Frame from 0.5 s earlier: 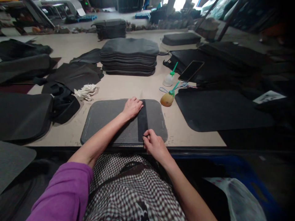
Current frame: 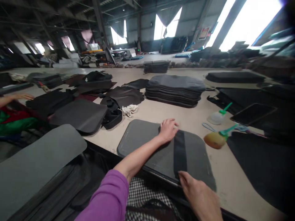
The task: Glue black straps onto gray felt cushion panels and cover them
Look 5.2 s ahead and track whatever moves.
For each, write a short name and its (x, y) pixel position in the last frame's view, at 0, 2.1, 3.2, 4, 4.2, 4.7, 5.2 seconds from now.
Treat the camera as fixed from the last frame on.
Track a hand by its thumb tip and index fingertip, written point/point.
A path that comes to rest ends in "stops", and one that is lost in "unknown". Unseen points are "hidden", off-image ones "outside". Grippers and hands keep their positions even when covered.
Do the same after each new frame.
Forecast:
black strap: hidden (111, 114) (150, 165) (142, 140) stops
left hand: (179, 130)/(179, 127) (104, 110)/(105, 111) (145, 155)/(146, 158) (146, 122)/(145, 121) (146, 122)/(145, 121) (147, 122)/(147, 120) (145, 124)/(146, 123)
right hand: (183, 178)/(180, 175) (188, 178)/(182, 181) (149, 159)/(149, 148) (143, 148)/(143, 148) (142, 147)/(143, 147) (140, 148)/(141, 147) (137, 153)/(137, 153)

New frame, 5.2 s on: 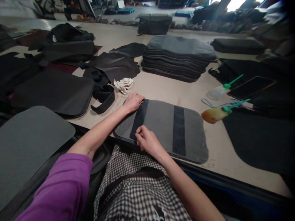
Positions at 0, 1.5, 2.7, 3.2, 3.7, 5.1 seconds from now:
black strap: (140, 119) (139, 120) (137, 127) (136, 125) stops
left hand: (143, 102)/(144, 101) (145, 106)/(145, 103) (140, 96)/(140, 97) (149, 99)/(149, 98) (148, 100)/(147, 100) (150, 110)/(151, 103)
right hand: (137, 134)/(137, 134) (131, 141)/(133, 130) (134, 139)/(132, 135) (135, 137)/(132, 133) (135, 138)/(134, 131) (135, 140)/(134, 130)

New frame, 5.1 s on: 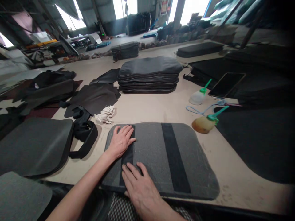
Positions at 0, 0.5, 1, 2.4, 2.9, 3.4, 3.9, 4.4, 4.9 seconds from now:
black cover sheet with printed backing: (260, 142) (260, 142) (260, 142) (260, 142) (260, 142) (260, 142) (280, 137) (288, 140) (261, 157)
right hand: (123, 189)/(121, 172) (128, 196)/(125, 187) (139, 185)/(134, 184) (249, 220)/(240, 215) outside (268, 178)/(270, 167) (283, 171)/(279, 162) outside outside/(289, 216)

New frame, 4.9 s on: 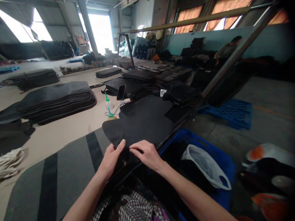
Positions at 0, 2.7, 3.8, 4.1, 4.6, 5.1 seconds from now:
black cover sheet with printed backing: (138, 125) (67, 179) (68, 181) (65, 183) (60, 186) (56, 183)
left hand: (124, 142)/(125, 139) (20, 203)/(7, 205) (18, 208)/(11, 204) (19, 208)/(12, 203) (19, 208)/(9, 202) (16, 210)/(25, 195)
right hand: (133, 147)/(131, 146) (116, 150)/(115, 142) unknown

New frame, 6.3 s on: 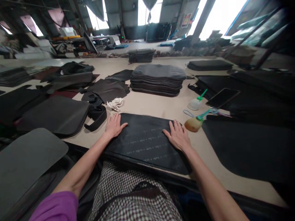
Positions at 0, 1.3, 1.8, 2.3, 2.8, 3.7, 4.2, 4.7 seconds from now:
plain black fabric sheet: (55, 115) (52, 116) (51, 117) (43, 90) (155, 103) (147, 139) stops
amber glue bottle with green nozzle: (194, 125) (194, 125) (194, 125) (194, 125) (194, 125) (194, 125) (194, 125) (204, 122)
left hand: (128, 124)/(124, 115) (82, 118)/(79, 115) (77, 114)/(75, 113) (29, 66)/(11, 61) (77, 83)/(73, 79) (116, 126)/(112, 127) (138, 143)/(141, 130) (144, 153)/(147, 139)
right hand: (164, 130)/(171, 122) (166, 131)/(172, 123) (166, 131)/(171, 123) (170, 129)/(172, 125) (182, 137)/(176, 129) (189, 149)/(194, 158) unknown

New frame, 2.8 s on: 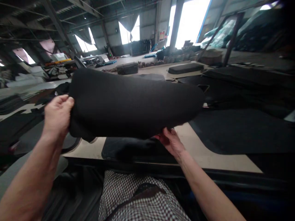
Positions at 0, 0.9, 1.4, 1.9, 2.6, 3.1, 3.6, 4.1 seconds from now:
plain black fabric sheet: (136, 104) (140, 138) stops
amber glue bottle with green nozzle: (178, 119) (178, 119) (178, 119) (184, 115) (131, 129) (121, 138) (120, 138) (122, 123)
left hand: (73, 98)/(70, 96) (111, 132)/(108, 134) (132, 143)/(133, 131) (138, 151)/(140, 139) (136, 151)/(136, 140) (136, 151)/(132, 135) (135, 150)/(134, 139) (134, 149)/(134, 138)
right hand: (162, 128)/(159, 124) (176, 140)/(181, 147) unknown

